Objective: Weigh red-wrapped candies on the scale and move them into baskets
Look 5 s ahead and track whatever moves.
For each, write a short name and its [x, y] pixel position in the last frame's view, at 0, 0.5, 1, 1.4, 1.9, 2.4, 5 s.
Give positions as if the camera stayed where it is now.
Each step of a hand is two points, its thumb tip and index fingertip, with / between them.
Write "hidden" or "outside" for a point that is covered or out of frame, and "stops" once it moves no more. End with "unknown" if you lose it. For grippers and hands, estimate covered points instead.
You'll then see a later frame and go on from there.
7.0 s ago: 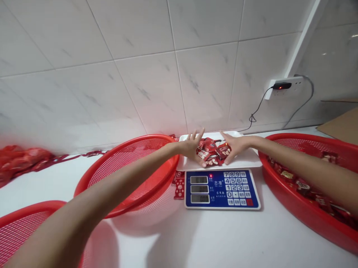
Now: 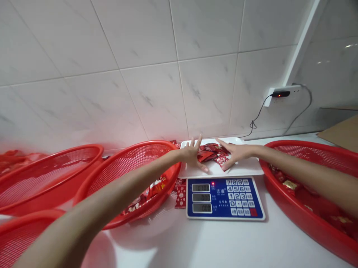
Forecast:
bunch of red-wrapped candies: [213, 154] [217, 153] [215, 153] [213, 148] [158, 127] [145, 166] [142, 167]
left hand: [207, 177]/[200, 137] [221, 169]/[217, 137] [225, 162]/[218, 144] [217, 151]/[215, 143] [163, 136]/[165, 130] [151, 166]/[144, 154] unknown
right hand: [222, 171]/[216, 137] [216, 158]/[205, 144] [206, 137]/[211, 131] [241, 127]/[236, 125] [262, 162]/[256, 152] [231, 161]/[220, 149] unknown

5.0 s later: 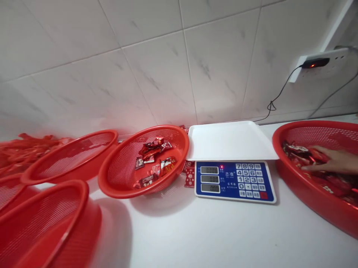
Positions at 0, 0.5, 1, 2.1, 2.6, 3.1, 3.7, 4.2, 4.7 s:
red plastic mesh basket: hidden [91, 139] [133, 157] stops
bunch of red-wrapped candies: hidden [344, 152] [211, 104] [229, 137] [229, 137] [229, 137] [229, 137] [229, 137] [222, 135]

